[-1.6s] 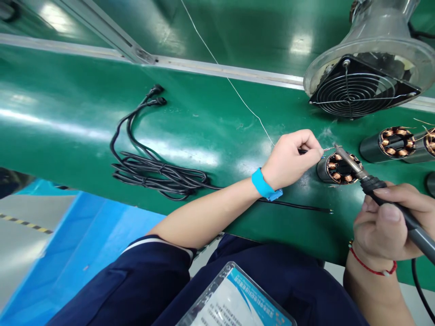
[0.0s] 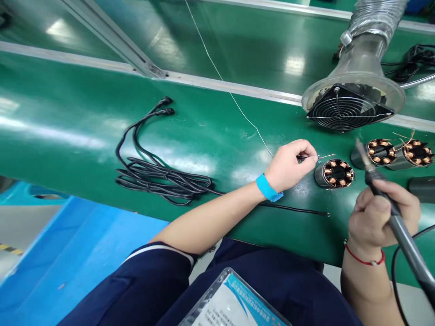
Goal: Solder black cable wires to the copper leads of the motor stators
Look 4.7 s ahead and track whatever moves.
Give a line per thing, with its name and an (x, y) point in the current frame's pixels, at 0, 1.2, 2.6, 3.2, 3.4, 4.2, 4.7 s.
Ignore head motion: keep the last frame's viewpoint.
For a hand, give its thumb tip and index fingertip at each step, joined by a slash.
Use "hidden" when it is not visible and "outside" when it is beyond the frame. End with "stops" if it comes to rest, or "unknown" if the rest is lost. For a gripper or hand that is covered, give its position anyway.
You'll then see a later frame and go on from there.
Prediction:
soldering iron: (387, 206) (374, 208) (358, 178) (365, 183) (404, 218) (373, 227) (371, 226)
thin silver solder wire: (231, 94) (236, 104) (244, 85) (241, 90) (245, 90) (243, 117) (243, 117)
bundled black power cable: (165, 175) (169, 174) (159, 174) (161, 175) (164, 175) (177, 177) (179, 177)
left hand: (313, 159)/(313, 163) (314, 158)/(314, 163) (328, 166)/(324, 169) (318, 168)/(318, 172) (314, 171)/(314, 176) (316, 173)/(313, 179) (317, 173)/(313, 179)
right hand: (377, 200)/(379, 180) (351, 197)/(368, 179) (327, 170)/(354, 154) (342, 172)/(363, 152) (373, 197)/(398, 170) (358, 222)/(358, 209) (349, 222)/(354, 211)

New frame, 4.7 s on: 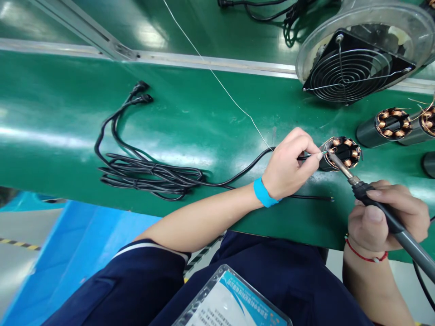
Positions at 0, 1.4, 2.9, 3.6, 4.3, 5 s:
soldering iron: (384, 210) (390, 211) (371, 174) (371, 165) (383, 231) (370, 234)
thin silver solder wire: (224, 91) (227, 89) (232, 63) (215, 66) (222, 81) (228, 85)
bundled black power cable: (154, 169) (154, 169) (146, 174) (143, 172) (154, 173) (158, 173)
left hand: (319, 154)/(315, 162) (318, 153)/(315, 160) (326, 160)/(332, 157) (314, 153)/(319, 157) (317, 157)/(319, 163) (316, 155)/(318, 162)
right hand: (357, 206)/(364, 194) (356, 198)/(384, 180) (329, 166)/(372, 132) (331, 171)/(359, 133) (347, 212)/(381, 196) (344, 219)/(354, 206)

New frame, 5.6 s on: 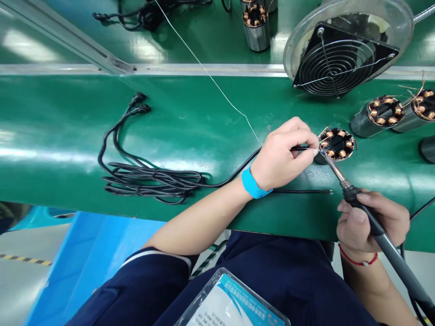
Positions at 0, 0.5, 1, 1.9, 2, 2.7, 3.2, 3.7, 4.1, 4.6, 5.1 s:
soldering iron: (370, 222) (399, 181) (377, 154) (374, 146) (377, 145) (365, 150) (360, 149) (359, 153) (383, 154) (382, 131) (380, 132)
thin silver solder wire: (216, 84) (212, 79) (201, 69) (219, 62) (217, 63) (217, 63) (216, 60) (210, 64) (181, 69) (188, 83) (133, 127)
motor stator with copper windings: (335, 146) (335, 146) (330, 145) (332, 162) (332, 161) (336, 160) (333, 161) (327, 158) (242, 71) stops
bundled black power cable: (156, 174) (150, 174) (137, 175) (135, 173) (138, 173) (142, 175) (136, 173) (130, 176) (115, 172) (147, 171) (154, 173)
left hand: (311, 147)/(314, 154) (312, 148)/(315, 154) (312, 149)/(313, 140) (327, 152)/(317, 157) (322, 157)/(310, 162) (330, 161)/(312, 166) (325, 149)/(311, 164) (320, 152)/(317, 163) (241, 65)/(245, 72) (230, 130)/(232, 121) (244, 143)/(247, 143)
right hand: (344, 210)/(355, 196) (361, 169)/(394, 132) (345, 149)/(351, 122) (346, 141)/(356, 116) (347, 142)/(358, 115) (327, 163)/(346, 124) (327, 163)/(336, 137) (332, 151)/(341, 132) (352, 149)/(372, 122) (346, 154)/(359, 134) unknown

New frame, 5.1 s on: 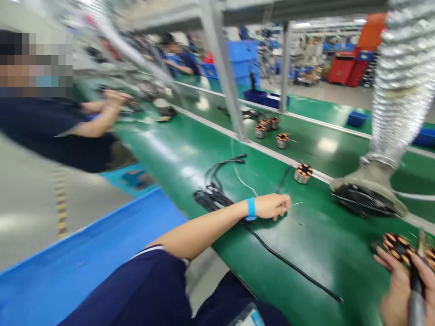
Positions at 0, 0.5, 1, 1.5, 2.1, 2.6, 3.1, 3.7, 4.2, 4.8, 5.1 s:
soldering iron: (399, 266) (398, 266) (384, 299) (364, 270) (365, 278) (365, 275) (362, 275) (375, 280) (404, 323) (389, 324) (390, 324)
thin silver solder wire: (238, 175) (263, 162) (266, 163) (280, 160) (289, 164) (293, 166) (283, 165) (289, 167) (285, 168) (289, 170) (293, 171)
motor stator with copper windings: (394, 248) (391, 248) (343, 268) (345, 263) (345, 266) (345, 264) (343, 266) (357, 269) stops
left hand: (284, 211)/(286, 212) (296, 244)/(293, 248) (316, 234)/(319, 231) (318, 243)/(314, 243) (330, 237)/(322, 233) (335, 245)/(328, 252) (326, 244)/(322, 249) (330, 263)/(325, 257) (335, 288)/(321, 277) (333, 268)/(326, 281) (331, 264)/(318, 287)

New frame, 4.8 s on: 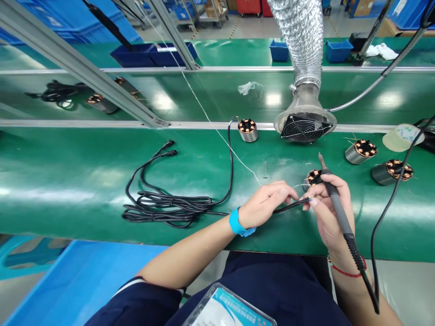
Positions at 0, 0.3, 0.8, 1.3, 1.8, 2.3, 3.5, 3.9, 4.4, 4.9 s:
soldering iron: (336, 201) (335, 201) (332, 195) (332, 197) (355, 179) (346, 194) (339, 191) (343, 190) (339, 183) (330, 180)
thin silver solder wire: (214, 127) (221, 126) (220, 127) (205, 123) (211, 125) (229, 135) (230, 136) (229, 134) (226, 131) (229, 126)
left hand: (294, 192)/(295, 204) (291, 190)/(291, 211) (288, 182)/(290, 204) (305, 196)/(296, 209) (298, 171)/(299, 175) (300, 167)/(303, 174) (300, 166)/(302, 172) (300, 166)/(303, 171) (298, 166)/(303, 167) (301, 172)/(303, 177)
right hand: (308, 198)/(322, 179) (305, 198)/(327, 177) (304, 194)/(324, 173) (304, 199)/(318, 178) (333, 173)/(339, 152) (341, 195)/(335, 190) (336, 194)/(330, 182) (334, 194)/(334, 176) (328, 182)/(340, 160) (309, 178)/(317, 157)

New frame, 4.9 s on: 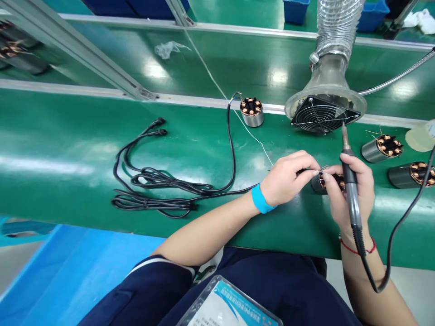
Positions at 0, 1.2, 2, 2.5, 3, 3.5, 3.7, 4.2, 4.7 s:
soldering iron: (351, 184) (367, 211) (358, 223) (358, 223) (367, 202) (345, 191) (345, 188) (345, 188) (353, 192)
thin silver solder wire: (231, 105) (230, 116) (233, 120) (232, 120) (230, 116) (226, 114) (226, 114) (234, 110) (234, 108)
bundled black power cable: (154, 205) (163, 204) (169, 204) (168, 204) (165, 205) (160, 205) (158, 205) stops
left hand: (315, 170)/(316, 176) (307, 169)/(308, 174) (307, 166)/(308, 172) (308, 166)/(309, 172) (308, 166)/(309, 172) (309, 171)/(312, 176) (313, 171)/(315, 177) (321, 176)/(321, 176) (312, 173)/(315, 177)
right hand: (323, 177)/(339, 156) (350, 205)/(368, 186) (343, 214)/(344, 199) (343, 215)/(348, 198) (343, 188)/(364, 165) (324, 182)/(340, 161) (321, 182)/(337, 161) (322, 181)/(340, 159) (327, 184)/(341, 161)

